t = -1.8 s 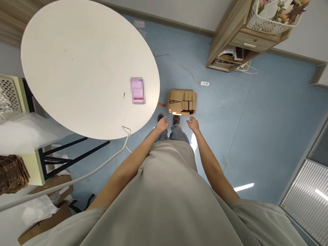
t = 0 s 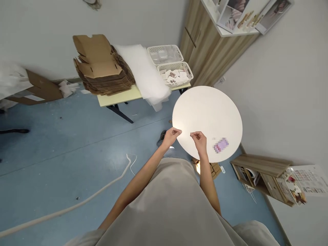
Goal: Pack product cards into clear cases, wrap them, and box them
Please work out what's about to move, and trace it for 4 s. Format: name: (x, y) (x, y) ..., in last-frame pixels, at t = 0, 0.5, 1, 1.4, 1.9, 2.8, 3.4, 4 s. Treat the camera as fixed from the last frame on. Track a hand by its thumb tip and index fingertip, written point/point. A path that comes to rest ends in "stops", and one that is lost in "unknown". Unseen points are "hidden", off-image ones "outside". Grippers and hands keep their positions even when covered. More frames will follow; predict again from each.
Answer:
white product card with dark press-on nails: hidden hidden hidden hidden (167, 83) (195, 83) (204, 87) (195, 79)
left hand: (182, 131)/(180, 132) (156, 99)/(153, 103) (164, 83)/(160, 87) (165, 72)/(162, 76) (164, 73)/(162, 76) (193, 80)/(191, 86) (204, 75)/(206, 88) (196, 70)/(200, 80)
right hand: (192, 133)/(192, 134) (173, 90)/(175, 93) (170, 83)/(170, 82) (169, 84)/(171, 81) (170, 80)/(170, 80) (198, 83)/(196, 89) (207, 87)/(204, 92) (198, 80)/(196, 83)

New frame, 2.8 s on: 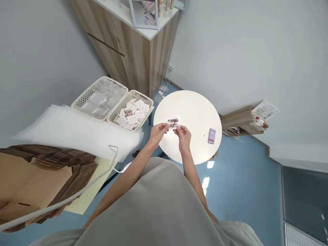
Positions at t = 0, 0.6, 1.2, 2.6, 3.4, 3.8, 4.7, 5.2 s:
white product card with dark press-on nails: (173, 124) (187, 127) (172, 125) (170, 119) (177, 120) (178, 117) (173, 123) (174, 122)
left hand: (171, 125)/(169, 126) (182, 121)/(187, 125) (170, 120)/(175, 118) (165, 113)/(165, 114) (172, 117)/(169, 120) (172, 119)/(170, 122) (170, 117)/(168, 119) (169, 114)/(168, 118)
right hand: (177, 125)/(177, 126) (191, 128)/(188, 129) (178, 127)/(175, 126) (175, 123)/(174, 128) (186, 119)/(184, 123) (185, 112)/(185, 119) (180, 117)/(181, 122) (180, 116)/(181, 121)

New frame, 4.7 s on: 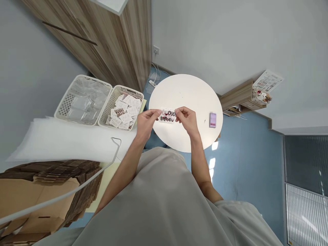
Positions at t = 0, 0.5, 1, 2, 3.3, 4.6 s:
white product card with dark press-on nails: (168, 116) (167, 115) (169, 116) (167, 119) (169, 118) (165, 129)
left hand: (162, 110)/(161, 113) (160, 107)/(162, 112) (165, 113)/(163, 115) (164, 113)/(163, 116) (169, 116)/(166, 117) (158, 125)/(155, 127)
right hand: (173, 108)/(176, 114) (174, 108)/(176, 113) (175, 109)/(176, 114) (175, 111)/(176, 116) (177, 118)/(174, 121) unknown

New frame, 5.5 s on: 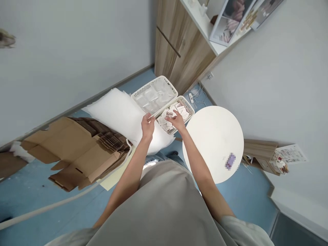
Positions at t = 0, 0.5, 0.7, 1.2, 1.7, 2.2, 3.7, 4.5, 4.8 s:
clear hinged plastic case: hidden hidden hidden (162, 98) (166, 109) (197, 138) (211, 164) (204, 155) (198, 146)
left hand: (154, 117)/(151, 113) (150, 105)/(146, 101) (149, 106)/(145, 102) (148, 109)/(145, 105) (163, 114)/(160, 109) (201, 143)/(195, 131) (214, 168)/(211, 160) (206, 157)/(207, 147) (199, 146)/(198, 143)

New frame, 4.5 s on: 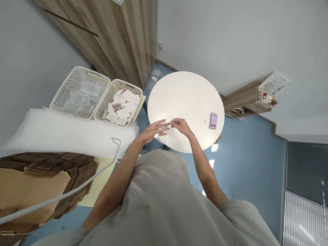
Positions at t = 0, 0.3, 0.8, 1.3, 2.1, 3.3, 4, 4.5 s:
white product card with dark press-on nails: (165, 126) (165, 126) (163, 127) (170, 126) (167, 123) (163, 126) (168, 133) (173, 132)
clear hinged plastic case: (165, 130) (155, 124) (145, 128) (154, 124) (168, 119) (164, 121) (169, 129) (174, 127)
left hand: (165, 131)/(166, 120) (154, 123)/(155, 121) (144, 128)/(145, 126) (154, 123)/(154, 122) (165, 116)/(167, 117) (160, 119)/(163, 116) (163, 120)/(169, 120) (169, 123)/(175, 125)
right hand: (169, 122)/(170, 124) (168, 117)/(169, 116) (164, 129)/(166, 124) (173, 127)/(172, 125) (170, 124)/(172, 121) (173, 108)/(171, 111) (177, 118)/(175, 120) (185, 115)/(183, 116)

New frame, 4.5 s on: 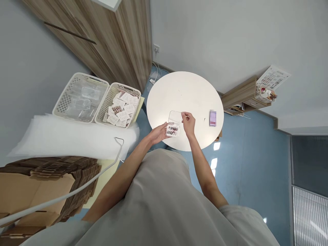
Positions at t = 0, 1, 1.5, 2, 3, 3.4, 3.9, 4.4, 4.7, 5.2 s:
white product card with dark press-on nails: (172, 130) (170, 130) (172, 127) (163, 127) (161, 128) (161, 128) (161, 128) hidden hidden hidden
clear hinged plastic case: (173, 125) (170, 130) (172, 127) (163, 127) (161, 128) (161, 128) (161, 128) hidden hidden hidden
white foam wrapping sheet: (74, 139) (74, 139) (74, 139) (74, 139) (74, 139) (74, 139) (71, 140) (121, 127) (162, 126) (179, 132)
left hand: (167, 121)/(174, 123) (167, 122)/(171, 121) (168, 128)/(166, 126) (162, 129)/(160, 127) (124, 146)/(121, 142) (117, 148)/(115, 143) (105, 146)/(110, 143) (141, 132)/(142, 126) (161, 126)/(156, 114) (171, 129)/(169, 121)
right hand: (182, 112)/(181, 114) (177, 131)/(176, 137) (176, 128)/(176, 135) (164, 129)/(167, 134) (149, 136)/(150, 137) (121, 139)/(123, 140) (111, 139)/(118, 141) (142, 122)/(144, 126) (177, 122)/(176, 125) (195, 127)/(194, 129)

